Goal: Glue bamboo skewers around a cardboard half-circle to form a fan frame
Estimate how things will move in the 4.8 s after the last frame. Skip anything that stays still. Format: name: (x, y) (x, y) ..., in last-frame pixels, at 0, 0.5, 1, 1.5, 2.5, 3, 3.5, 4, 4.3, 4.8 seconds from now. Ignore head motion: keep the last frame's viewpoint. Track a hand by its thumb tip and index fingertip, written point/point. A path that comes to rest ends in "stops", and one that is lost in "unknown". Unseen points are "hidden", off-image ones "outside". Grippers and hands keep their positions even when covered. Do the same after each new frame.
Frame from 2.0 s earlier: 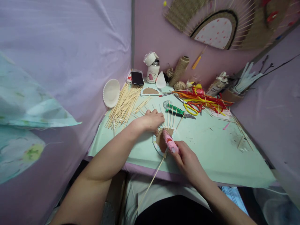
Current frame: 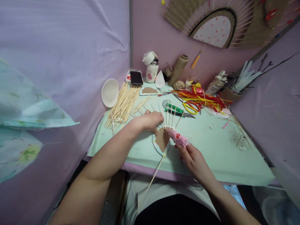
pink hot glue gun: (179, 139) (180, 135) (181, 135) (181, 137) (181, 137) (181, 139) (173, 138) (170, 139) (170, 140) (173, 144)
right hand: (178, 144)/(178, 151) (178, 138)/(178, 147) (179, 138)/(176, 145) (179, 141)/(177, 148) (179, 141)/(180, 150) (179, 143)/(178, 151) (174, 143)/(173, 148) (171, 144)/(168, 145) (171, 145)/(168, 146) (174, 149)/(171, 148)

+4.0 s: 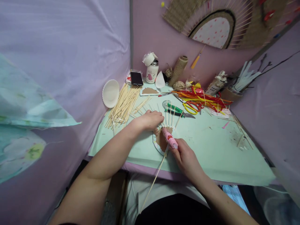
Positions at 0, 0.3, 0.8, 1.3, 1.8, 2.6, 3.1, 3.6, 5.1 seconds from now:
pink hot glue gun: (170, 139) (171, 140) (174, 143) (172, 141) (169, 139) (172, 140) (176, 141) (179, 137) (182, 132)
right hand: (171, 143)/(168, 144) (171, 145)/(168, 146) (174, 148)/(171, 148) (173, 146)/(169, 146) (170, 143)/(167, 144) (173, 145)/(170, 148) (177, 147)/(174, 150) (178, 141)/(177, 148) (182, 130)/(175, 139)

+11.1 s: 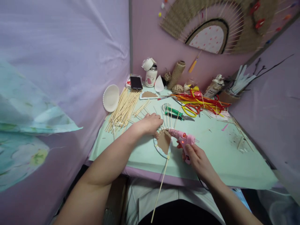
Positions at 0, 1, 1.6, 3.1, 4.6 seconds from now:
pink hot glue gun: (185, 139) (187, 139) (189, 133) (223, 145) (212, 145)
cardboard half-circle fan frame with skewers: (163, 142) (164, 141) (169, 140) (169, 138) (167, 138)
left hand: (158, 136)/(160, 127) (158, 134)/(162, 123) (160, 147)/(152, 139) (166, 138)/(156, 135) (179, 155)/(178, 148)
right hand: (184, 142)/(178, 148) (187, 140)/(180, 147) (196, 134)/(178, 136) (236, 151)/(206, 143) (220, 148)/(198, 146)

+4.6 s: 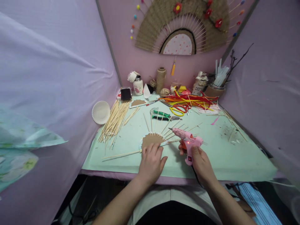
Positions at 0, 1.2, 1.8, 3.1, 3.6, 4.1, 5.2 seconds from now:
pink hot glue gun: (188, 141) (179, 140) (181, 141) stops
left hand: (165, 156)/(164, 149) (153, 137)/(156, 134) (159, 128)/(158, 128) (158, 128)/(156, 128) (146, 130)/(145, 130) (152, 149)/(148, 136) (153, 147)/(149, 138)
right hand: (192, 143)/(179, 145) (181, 141)/(176, 149) (181, 142)/(177, 151) stops

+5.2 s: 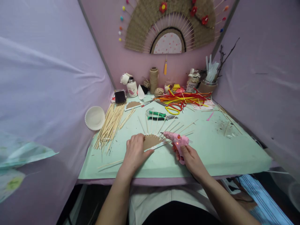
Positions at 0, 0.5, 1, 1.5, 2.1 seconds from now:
left hand: (151, 149)/(146, 140) (151, 147)/(146, 141) (153, 148)/(147, 142) (153, 150)/(147, 141) (168, 155)/(167, 153)

